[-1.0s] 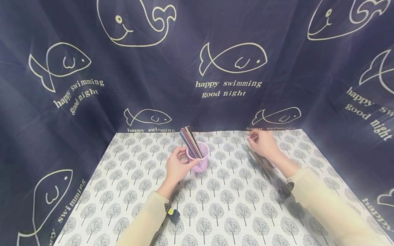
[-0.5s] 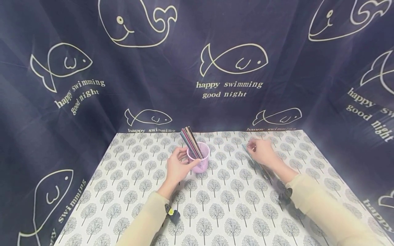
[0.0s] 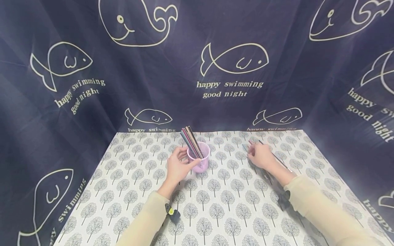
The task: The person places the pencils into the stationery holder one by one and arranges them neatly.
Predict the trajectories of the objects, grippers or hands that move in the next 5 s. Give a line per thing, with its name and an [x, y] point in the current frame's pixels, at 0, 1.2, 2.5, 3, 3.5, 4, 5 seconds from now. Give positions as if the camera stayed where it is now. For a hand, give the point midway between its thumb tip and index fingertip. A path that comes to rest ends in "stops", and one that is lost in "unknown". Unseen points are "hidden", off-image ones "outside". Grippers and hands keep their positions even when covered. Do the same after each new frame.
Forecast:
light blue pencil: [255, 156] [233, 127] [195, 145] stops
right hand: [253, 153] [236, 123] [197, 144] [201, 140] [231, 123] [251, 128] [262, 160]

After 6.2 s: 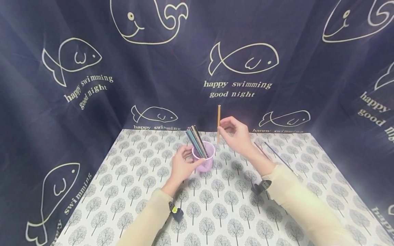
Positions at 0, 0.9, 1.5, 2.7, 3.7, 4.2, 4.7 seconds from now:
yellow pencil: [219, 124] [199, 142] stops
red pencil: [259, 147] [259, 147] [259, 147] [259, 147] [266, 154] [247, 133] [223, 121]
right hand: [223, 126] [205, 143] [207, 142] [265, 146] [271, 156] [252, 136] [226, 126]

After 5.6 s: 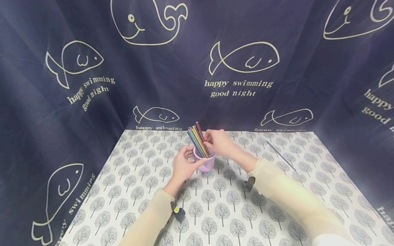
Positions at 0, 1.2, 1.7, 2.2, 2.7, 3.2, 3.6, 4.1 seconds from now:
dark blue pencil: [281, 156] [281, 156] [281, 156] [281, 156] [280, 153] [272, 143] [250, 126] [225, 122]
right hand: [208, 142] [223, 131] [260, 131] [284, 148] [288, 155] [278, 144] [257, 130] [229, 125]

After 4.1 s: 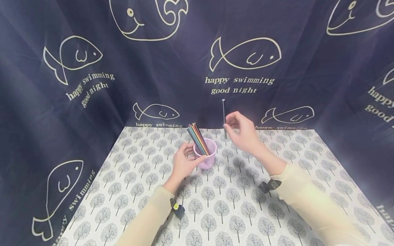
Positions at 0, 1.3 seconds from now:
dark blue pencil: [225, 120] [200, 140]
right hand: [229, 123] [206, 146]

